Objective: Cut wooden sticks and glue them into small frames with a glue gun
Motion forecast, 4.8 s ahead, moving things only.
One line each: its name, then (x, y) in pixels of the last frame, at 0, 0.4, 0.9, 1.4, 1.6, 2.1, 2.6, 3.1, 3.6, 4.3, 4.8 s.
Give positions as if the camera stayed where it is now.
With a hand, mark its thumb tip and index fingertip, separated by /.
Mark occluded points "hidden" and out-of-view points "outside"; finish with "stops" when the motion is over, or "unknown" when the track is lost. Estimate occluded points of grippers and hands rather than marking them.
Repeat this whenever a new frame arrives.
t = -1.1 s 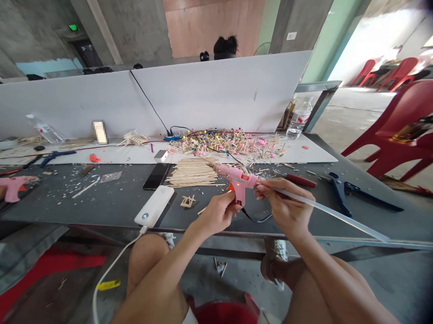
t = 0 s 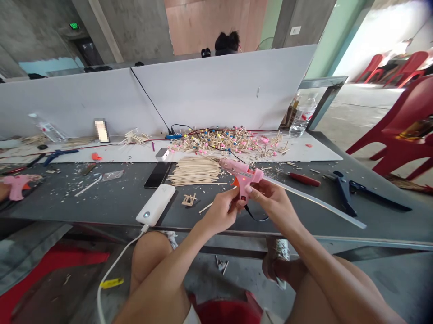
pink glue gun: (243, 176) (259, 170) (265, 170) (273, 170) (277, 170) (275, 173) (265, 177) (274, 174) stops
long translucent glue stick: (313, 199) (314, 196) (321, 188) (328, 174) (325, 173) (312, 175) (297, 175) (311, 178) stops
thin wooden stick: (209, 205) (209, 205) (220, 195) (219, 200) (220, 201) (221, 202) (221, 202) (218, 200) (213, 199) (219, 219) (221, 224)
dark blue cutting pliers: (350, 187) (350, 187) (350, 187) (350, 187) (350, 187) (350, 187) (350, 187) (350, 187) (350, 187) (363, 199) (384, 237)
left hand: (246, 199)/(245, 203) (246, 211)/(241, 217) (222, 200)/(222, 203) (212, 202)/(215, 206) (214, 203)/(217, 202) (214, 202)/(215, 206) (215, 204)/(216, 205) (217, 200)/(218, 200) (214, 199)/(219, 192) (223, 208)/(228, 207) (220, 204)/(222, 207)
right hand: (247, 187)/(245, 177) (256, 175)/(251, 179) (260, 173)/(258, 178) (269, 171)/(271, 178) (267, 175)/(273, 181) (272, 185)/(275, 184) (265, 185)/(271, 191) (273, 179)/(278, 181) (324, 186)/(340, 183) (357, 203)/(380, 203) (361, 239)/(368, 252)

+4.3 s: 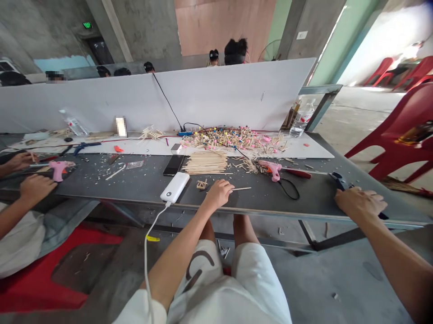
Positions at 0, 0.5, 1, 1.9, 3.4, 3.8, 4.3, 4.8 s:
thin wooden stick: (231, 190) (231, 191) (234, 185) (202, 193) (208, 194) (206, 198) (210, 201) (210, 201)
dark blue cutting pliers: (345, 188) (353, 212) (289, 249) (227, 204) (230, 206) (230, 207) (239, 207) (244, 209)
left hand: (230, 191)/(235, 191) (228, 188)/(230, 191) (222, 189)/(233, 186) (199, 186)/(189, 188) (205, 189)/(196, 187) (204, 192)/(196, 191) (213, 194)/(206, 195) (212, 194)/(203, 194)
right hand: (340, 191)/(359, 192) (339, 216)/(343, 227) (276, 250)/(282, 267) (221, 212)/(221, 216) (223, 212)/(224, 217) (224, 214)/(225, 217) (233, 216)/(233, 218) (235, 216)/(233, 218)

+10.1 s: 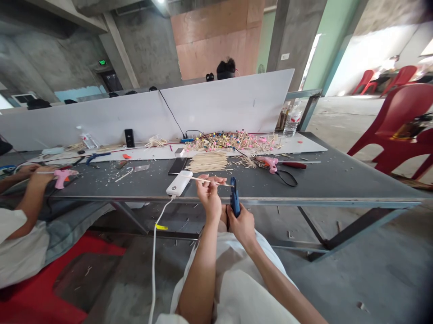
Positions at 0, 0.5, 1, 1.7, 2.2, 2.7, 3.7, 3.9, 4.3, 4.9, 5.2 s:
thin wooden stick: (212, 182) (212, 183) (212, 184) (212, 184) (209, 180) (214, 170) (225, 171) (225, 175) (224, 179) (223, 176) (222, 175)
dark blue cutting pliers: (235, 199) (234, 199) (234, 199) (235, 200) (232, 196) (235, 188) (239, 182) (240, 187) (240, 190) (239, 187) (238, 186)
left hand: (215, 179)/(209, 178) (213, 179)/(207, 177) (214, 180)/(204, 177) (214, 180)/(205, 177) (210, 177)/(201, 180) (217, 168)/(216, 171) (224, 171)/(229, 173) (223, 174)/(228, 177) (224, 178)/(228, 182) (223, 174)/(227, 180) (223, 173)/(225, 180)
right hand: (230, 206)/(230, 210) (230, 206)/(230, 212) (229, 205)/(230, 212) (231, 206)/(232, 214) (226, 203)/(227, 207) (229, 189)/(231, 199) (241, 184)/(239, 183) (240, 190)/(240, 193) (238, 193)/(241, 198) (239, 190)/(239, 192) (239, 189)/(238, 190)

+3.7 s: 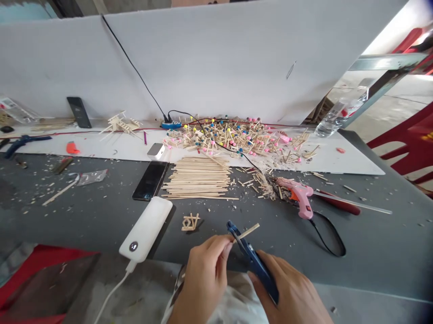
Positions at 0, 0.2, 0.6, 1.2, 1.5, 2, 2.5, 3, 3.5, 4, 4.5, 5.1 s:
thin wooden stick: (230, 243) (227, 247) (226, 252) (225, 247) (223, 248) (224, 249) (225, 247) (225, 247) (225, 244) (221, 244) (219, 243) (216, 248)
dark blue cutting pliers: (253, 257) (251, 262) (251, 266) (250, 263) (250, 263) (250, 261) (250, 259) (249, 257) (249, 256) (246, 252) (243, 249) (242, 254)
left hand: (227, 246)/(238, 247) (225, 248)/(235, 251) (225, 253)/(232, 259) (225, 247)/(232, 259) (225, 246)/(228, 261) (227, 245)/(231, 260) (228, 243)/(232, 256) (227, 243)/(232, 254) (228, 241)/(232, 254) (225, 240)/(229, 252) (218, 242)/(225, 251) (224, 243)/(228, 259)
right hand: (258, 271)/(252, 258) (253, 277)/(252, 274) (249, 281)/(252, 286) (252, 283)/(250, 272) (252, 280)/(247, 268) (254, 276)/(257, 286) (256, 273)/(255, 281) (257, 273)/(255, 280) (255, 270)/(255, 278) (253, 267)/(252, 273) (250, 267)/(250, 270) (250, 274)/(250, 276)

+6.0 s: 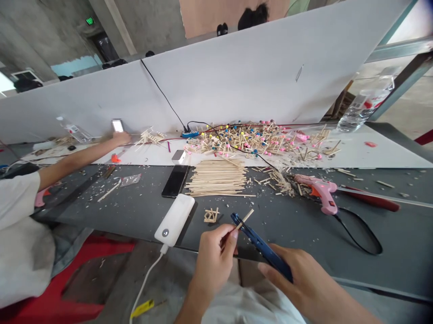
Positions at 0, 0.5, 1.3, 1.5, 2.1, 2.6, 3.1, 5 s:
left hand: (238, 229)/(241, 242) (234, 231)/(241, 239) (231, 230)/(238, 239) (231, 230)/(238, 241) (232, 230)/(237, 243) (231, 230)/(236, 245) (231, 230)/(236, 246) (241, 230)/(237, 250)
right hand: (261, 261)/(264, 273) (256, 262)/(261, 274) (253, 261)/(260, 275) (253, 260)/(262, 275) (252, 261)/(259, 273) (252, 263)/(260, 276) (252, 263)/(259, 275) (265, 259)/(265, 263)

